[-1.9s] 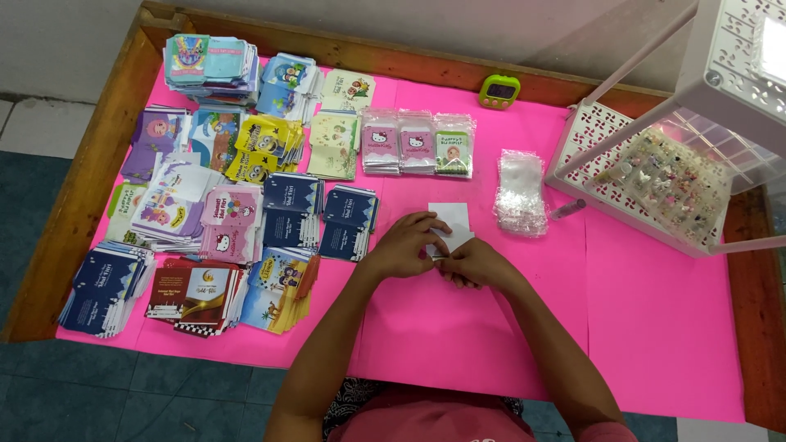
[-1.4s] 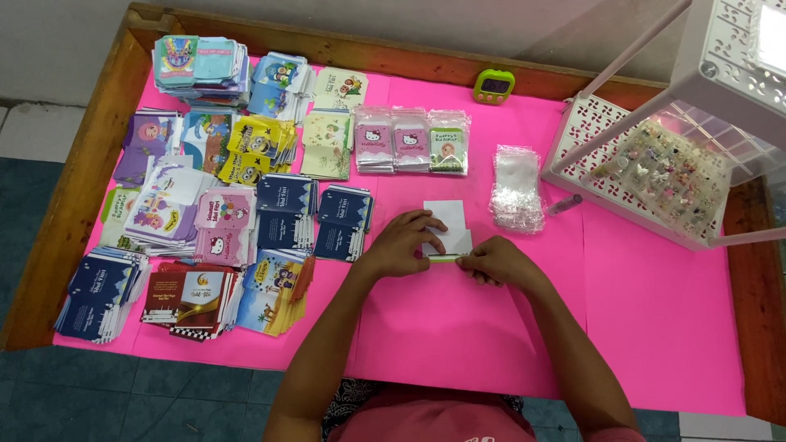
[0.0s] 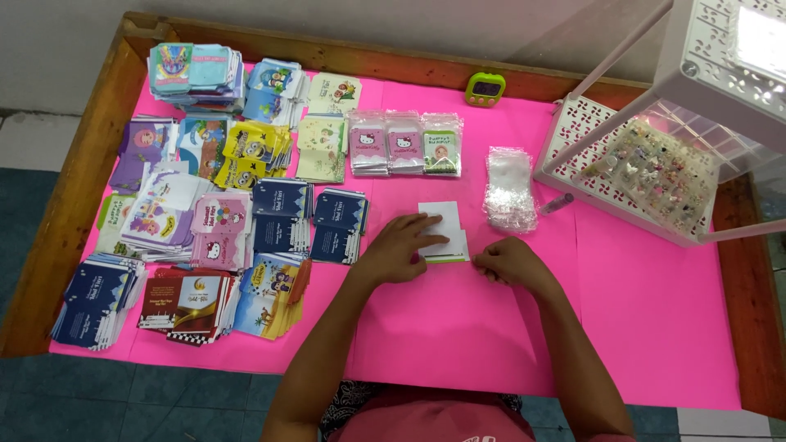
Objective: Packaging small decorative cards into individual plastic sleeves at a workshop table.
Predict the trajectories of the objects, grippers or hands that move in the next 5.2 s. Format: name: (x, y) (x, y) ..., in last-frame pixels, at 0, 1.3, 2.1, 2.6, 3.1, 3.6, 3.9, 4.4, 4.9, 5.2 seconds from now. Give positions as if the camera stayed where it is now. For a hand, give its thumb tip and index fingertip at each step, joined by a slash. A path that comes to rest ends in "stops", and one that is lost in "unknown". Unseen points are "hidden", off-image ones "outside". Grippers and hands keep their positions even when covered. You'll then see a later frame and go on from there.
green and white printed card envelope: (443, 233) (439, 260) (435, 257) stops
left hand: (417, 262)/(444, 243) (442, 246)/(446, 234) (438, 251)/(446, 241) (435, 259)/(443, 243) (434, 260)/(440, 244) (435, 258)/(439, 246) (438, 258)/(442, 247) (436, 266)/(441, 242) (442, 262)/(441, 250) (444, 261)/(444, 245)
right hand: (475, 262)/(486, 274) (461, 252)/(459, 239) (465, 252)/(454, 239) (466, 254)/(457, 245) (463, 254)/(464, 248) (441, 238)/(449, 248) (440, 238)/(449, 248) (461, 241)/(469, 250) (444, 240)/(451, 248) (455, 241)/(462, 251)

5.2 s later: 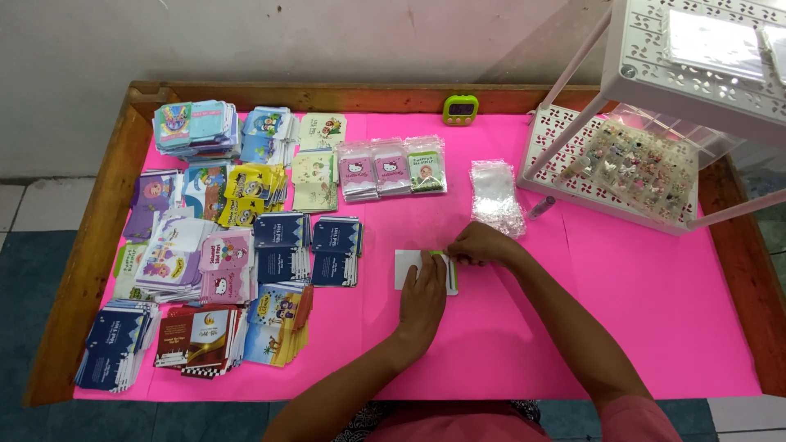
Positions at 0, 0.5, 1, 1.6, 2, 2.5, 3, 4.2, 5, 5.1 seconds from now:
green and white printed card envelope: (427, 270) (427, 271) (427, 268) (437, 274) (439, 273) (438, 274) (438, 278) (459, 222) (449, 215) (448, 221)
left hand: (440, 274)/(438, 258) (436, 280)/(437, 257) (434, 276)/(438, 257) (425, 259)/(434, 244) (428, 257)/(434, 248) (429, 257)/(436, 248) (431, 258)/(441, 251) (442, 248)/(440, 251) (432, 244)/(433, 245) (435, 247)/(432, 241)
right hand: (450, 253)/(458, 262) (449, 253)/(458, 262) (451, 261)/(456, 249) (449, 266)/(454, 251) (451, 267)/(453, 251) (449, 265)/(456, 252) (446, 267)/(455, 254) (446, 245)/(454, 254) (512, 218)/(479, 225) (503, 220)/(485, 231)

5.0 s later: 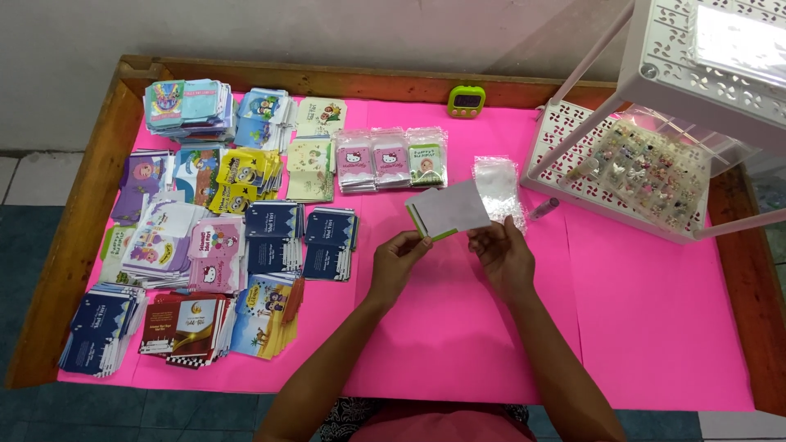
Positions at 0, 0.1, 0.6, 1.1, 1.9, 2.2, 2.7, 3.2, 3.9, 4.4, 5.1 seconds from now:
green and white printed card envelope: (448, 211) (447, 217) (444, 226) (444, 227) (444, 230) (444, 231) (451, 239) (451, 243) (443, 238) stops
left hand: (429, 240)/(430, 241) (432, 243)/(430, 237) (433, 249)/(439, 241) (435, 249)/(435, 244) (432, 247)/(431, 246) (432, 248)/(430, 246) (435, 255)/(434, 250) (434, 256)/(434, 252) (426, 253)/(426, 250) stops
right hand: (513, 217)/(479, 222) (504, 218)/(484, 229) (453, 242)/(451, 233) (453, 241)/(452, 242) (446, 253)/(450, 242) (447, 254)/(450, 244) (451, 244)/(457, 246) (458, 237)/(460, 240) (448, 246)/(455, 254) (445, 257)/(455, 260) (445, 266)/(457, 248)

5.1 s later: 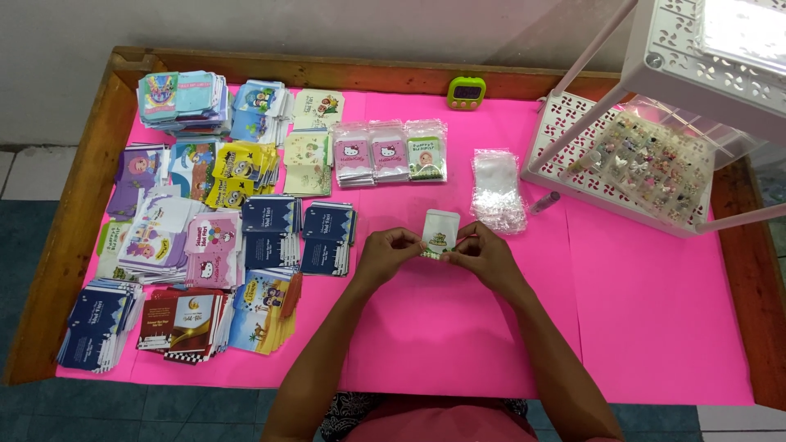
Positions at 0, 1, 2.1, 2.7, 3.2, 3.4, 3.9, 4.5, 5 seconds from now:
green and white printed card envelope: (440, 235) (445, 233) (436, 273) (402, 240) (436, 236) (433, 255) (435, 267) (418, 257) (433, 240)
left hand: (421, 250)/(423, 246) (429, 250)/(428, 249) (435, 246)/(436, 246) (390, 217)/(394, 219) (456, 267)/(453, 254) (428, 233)/(422, 218) (435, 246)/(435, 243) (409, 227)/(410, 226) (422, 229)/(421, 220)
right hand: (445, 260)/(457, 242) (460, 228)/(454, 229) (442, 249)/(438, 255) (439, 263)/(440, 273) (451, 236)/(444, 238) (442, 244)/(435, 242) (442, 247)/(436, 254) (441, 257)/(440, 266) (443, 242)/(447, 235)

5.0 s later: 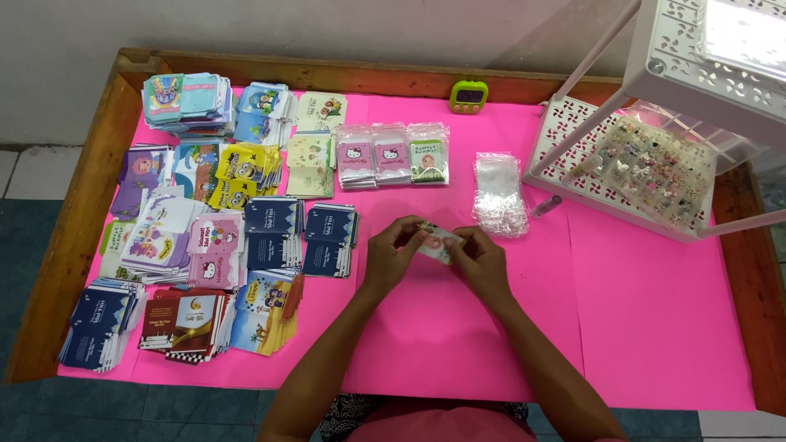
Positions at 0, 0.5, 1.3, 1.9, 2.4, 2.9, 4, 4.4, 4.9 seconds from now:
green and white printed card envelope: (436, 243) (447, 237) (437, 235) (450, 268) (452, 254) (445, 250) (451, 254) (450, 257) (470, 237)
clear plastic sleeve: hidden hidden hidden hidden hidden (498, 189) (416, 214) (415, 218) (409, 214)
left hand: (426, 231)/(424, 223) (435, 239)/(433, 237) (425, 236)/(422, 234) (439, 267)/(443, 254) (441, 253)/(442, 239) (438, 250)/(422, 229) (422, 227)/(412, 213) (415, 223)/(406, 209) (408, 223)/(404, 211)
right hand: (446, 245)/(450, 238) (440, 251)/(457, 221) (478, 229)/(485, 212) (444, 252)/(449, 250) (446, 246)/(448, 244) (492, 218)/(494, 205) (458, 238)/(450, 225) (443, 263)/(453, 242) (470, 235)/(472, 226)

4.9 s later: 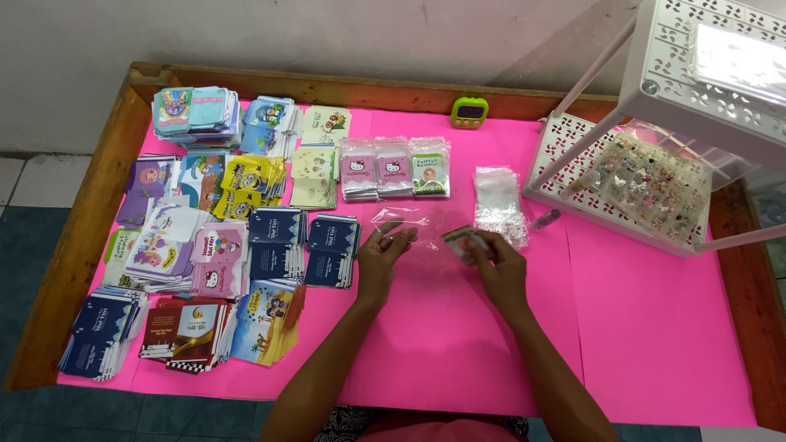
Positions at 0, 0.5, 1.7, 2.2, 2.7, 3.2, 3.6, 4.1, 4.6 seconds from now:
green and white printed card envelope: (467, 247) (458, 249) (438, 239) (432, 238) (436, 236) stops
clear plastic sleeve: (407, 223) (415, 225) (410, 222) (427, 235) (436, 236) (438, 240) (442, 238) stops
left hand: (405, 233)/(402, 221) (416, 236)/(409, 221) (426, 244)/(407, 221) (440, 259)/(419, 236) (428, 248)/(422, 245) (432, 252)/(426, 243) (425, 249)/(422, 244) stops
right hand: (467, 245)/(469, 236) (459, 245)/(470, 237) (461, 248)/(479, 231) (457, 251)/(477, 240) (468, 247)/(486, 237) (455, 253)/(487, 236) (459, 251)/(492, 235) stops

